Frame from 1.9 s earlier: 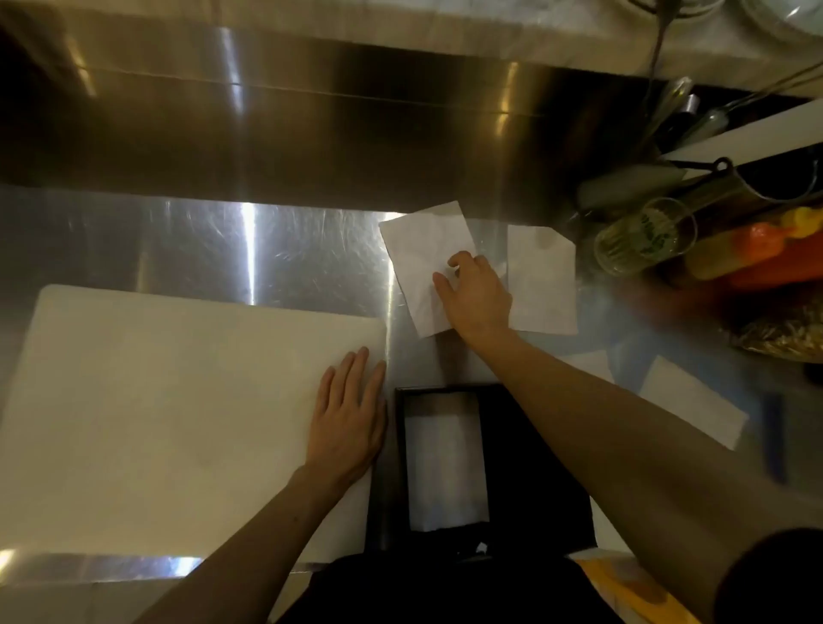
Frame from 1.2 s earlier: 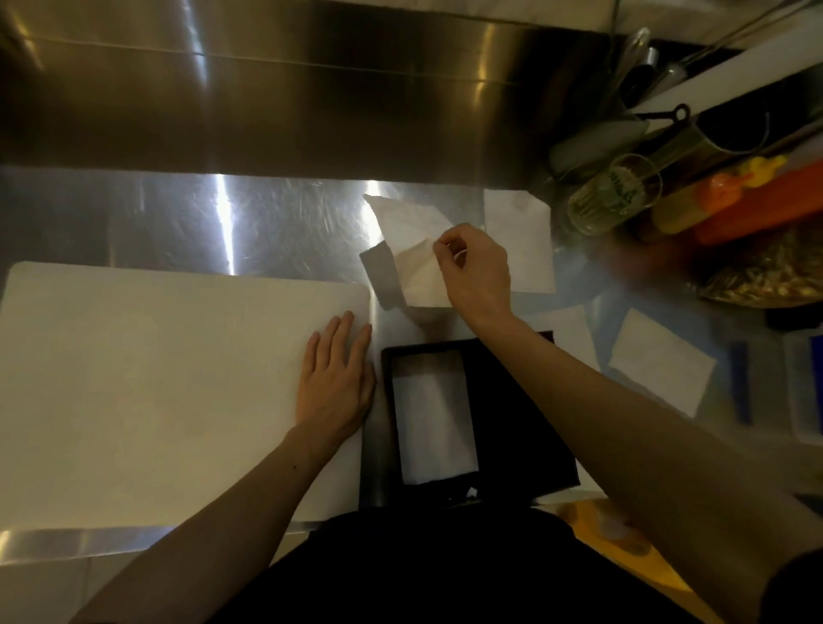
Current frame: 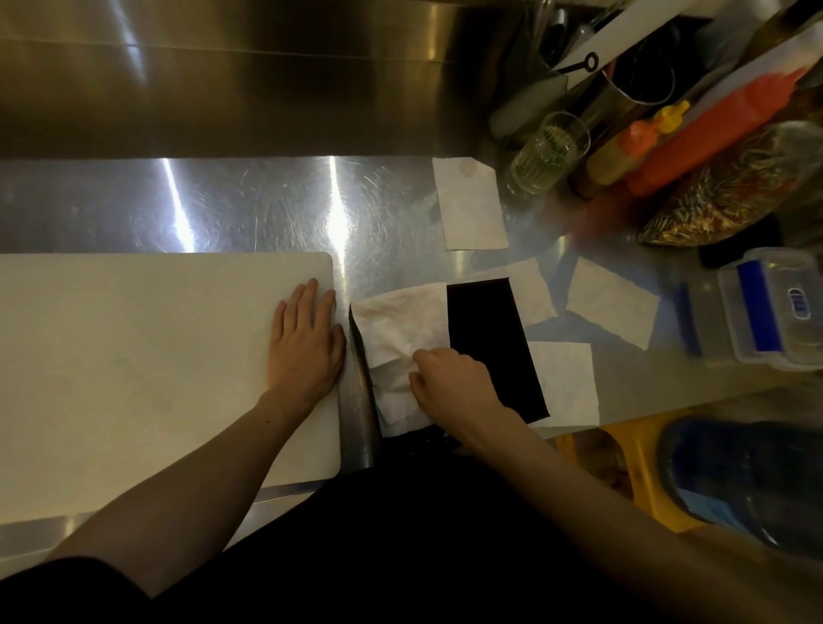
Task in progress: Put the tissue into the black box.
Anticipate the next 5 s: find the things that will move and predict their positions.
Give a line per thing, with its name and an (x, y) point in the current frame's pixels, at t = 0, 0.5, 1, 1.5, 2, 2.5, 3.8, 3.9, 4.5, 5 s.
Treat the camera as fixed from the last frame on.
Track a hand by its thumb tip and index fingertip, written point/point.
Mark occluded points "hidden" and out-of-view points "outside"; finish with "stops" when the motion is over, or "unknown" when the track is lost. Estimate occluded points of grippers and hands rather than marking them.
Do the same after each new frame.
white paper tissue: (404, 352) (397, 355) (392, 359) (392, 360) (407, 372) (407, 372) (407, 372) (407, 372) hidden hidden
white paper tissue: (469, 203) (469, 203) (469, 203) (469, 203) (469, 203) (463, 201) (416, 278) (405, 315) (399, 361) (394, 359)
right hand: (416, 367)/(427, 375) (387, 365)/(389, 326) (377, 397)/(376, 338) (378, 373)/(378, 328) (442, 241)/(447, 226) (474, 196)/(483, 194) (440, 288)/(439, 286) (431, 322)/(431, 318) (402, 375)/(409, 367) (387, 382)/(388, 336)

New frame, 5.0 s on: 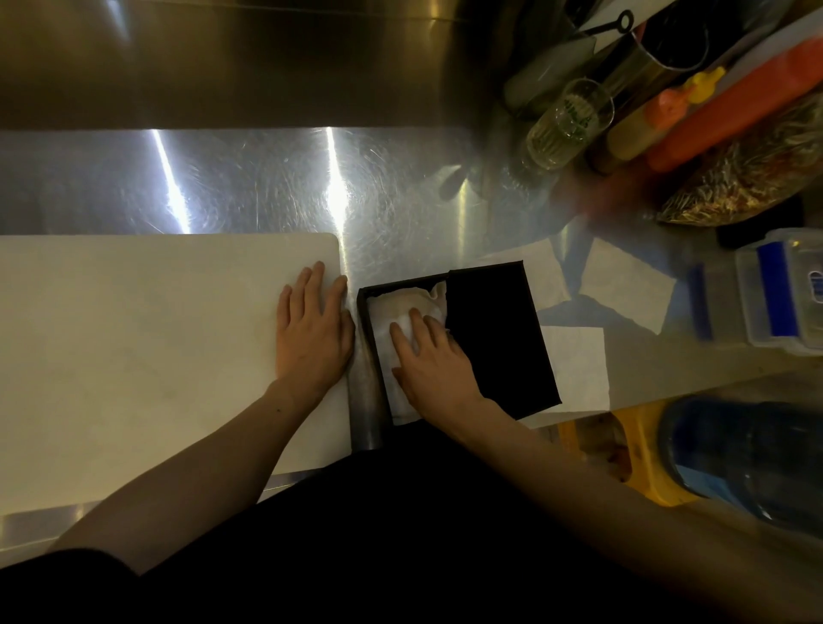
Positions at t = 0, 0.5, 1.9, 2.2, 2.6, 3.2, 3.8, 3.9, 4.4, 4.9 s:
white paper tissue: (538, 270) (538, 270) (525, 273) (548, 269) (529, 312) (429, 344) (401, 360) (397, 363) (415, 370) (419, 373)
left hand: (339, 312)/(333, 279) (339, 314)/(333, 281) (360, 377)/(330, 336) (362, 378)/(328, 336) (354, 375)/(334, 336) (339, 375)/(331, 335) stops
right hand: (397, 368)/(398, 321) (432, 323)/(432, 290) (534, 274)/(528, 277) (560, 265)/(554, 267) (537, 297)/(535, 296) (453, 342)/(455, 346) (411, 361)/(414, 330) (404, 355)/(404, 321) (386, 334)/(383, 325) (380, 342)/(377, 301)

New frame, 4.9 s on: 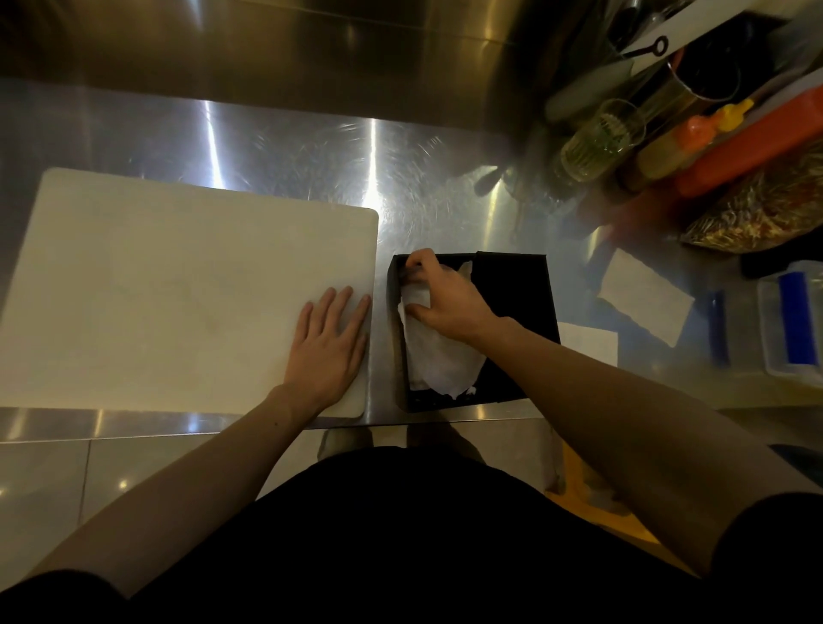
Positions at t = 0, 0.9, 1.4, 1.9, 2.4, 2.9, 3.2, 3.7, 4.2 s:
white paper tissue: (589, 344) (589, 344) (589, 344) (589, 344) (589, 344) (589, 344) (577, 359) (597, 301) (459, 310)
right hand: (406, 309)/(407, 270) (416, 297)/(418, 290) (423, 312)/(419, 299) (409, 329)/(417, 290) (454, 321)/(456, 281) (572, 355)/(568, 341) (571, 350)/(566, 348) (607, 313)/(605, 313) (489, 299)/(487, 300)

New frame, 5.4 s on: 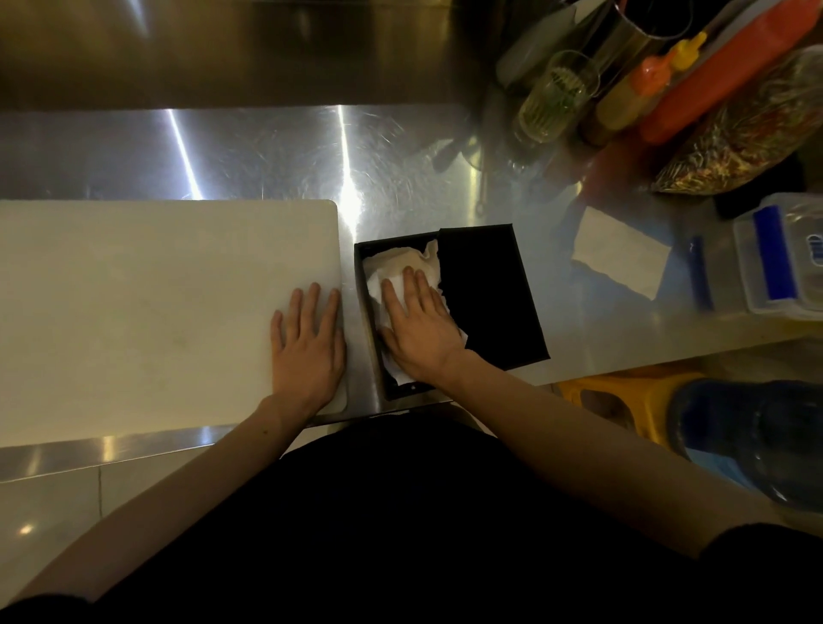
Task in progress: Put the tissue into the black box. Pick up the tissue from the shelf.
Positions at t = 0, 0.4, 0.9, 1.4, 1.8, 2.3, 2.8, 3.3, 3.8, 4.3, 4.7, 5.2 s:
white paper tissue: (621, 252) (621, 252) (621, 252) (606, 247) (575, 258) (492, 273) (411, 308) (404, 310) (404, 312) (420, 331) (420, 331) hidden
left hand: (336, 333)/(329, 297) (337, 333)/(328, 297) (341, 336)/(329, 295) (344, 330)/(329, 293) (346, 331)/(330, 294) (343, 331)/(331, 299) (338, 335)/(330, 300) (337, 334)/(330, 300) (338, 335)/(331, 300) (306, 299)/(295, 267) (116, 365)/(68, 342) outside
right hand: (379, 325)/(391, 280) (493, 263)/(499, 229) (615, 244)/(617, 227) (622, 250)/(617, 253) (592, 254)/(586, 255) (499, 257)/(495, 257) (413, 309)/(422, 302) (390, 321)/(398, 278) (385, 324)/(397, 279) (348, 252)/(344, 218) (138, 277)/(96, 237) unknown

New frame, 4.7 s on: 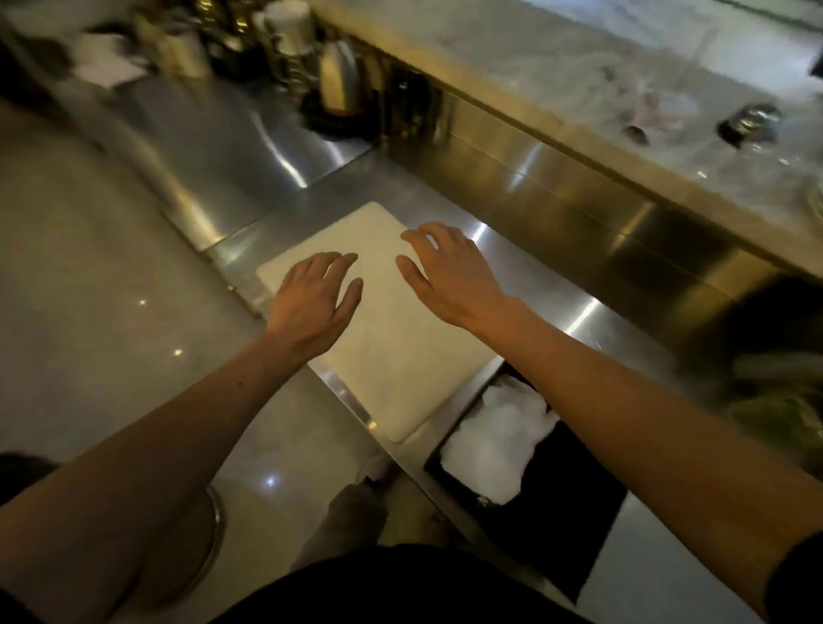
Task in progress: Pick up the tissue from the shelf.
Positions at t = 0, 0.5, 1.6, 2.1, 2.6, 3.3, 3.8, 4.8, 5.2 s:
left hand: (349, 282)/(343, 261) outside unknown
right hand: (396, 257)/(399, 233) outside unknown

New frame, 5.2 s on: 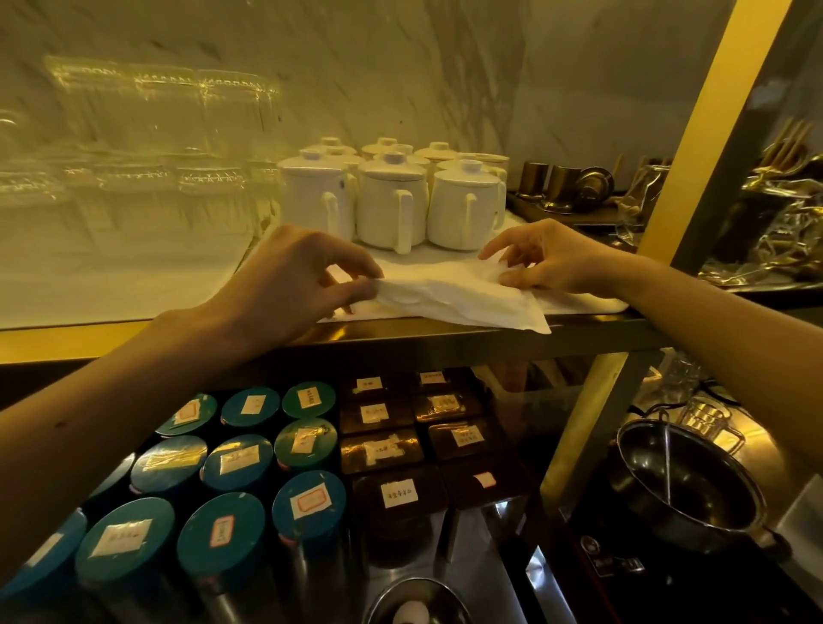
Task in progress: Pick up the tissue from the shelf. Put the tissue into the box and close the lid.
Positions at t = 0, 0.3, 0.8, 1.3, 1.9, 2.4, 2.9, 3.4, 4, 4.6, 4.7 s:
large white paper tissue: (457, 293) (445, 290) (443, 307) (451, 309) (562, 359) hidden hidden hidden hidden hidden hidden
left hand: (377, 288)/(387, 271) (357, 282)/(364, 269) (343, 295)/(356, 277) (350, 297)/(358, 277) (408, 306)/(426, 282) unknown
right hand: (496, 278)/(480, 260) (500, 271)/(490, 265) (521, 299)/(502, 292) (529, 289)/(516, 284) (722, 343)/(701, 336) unknown

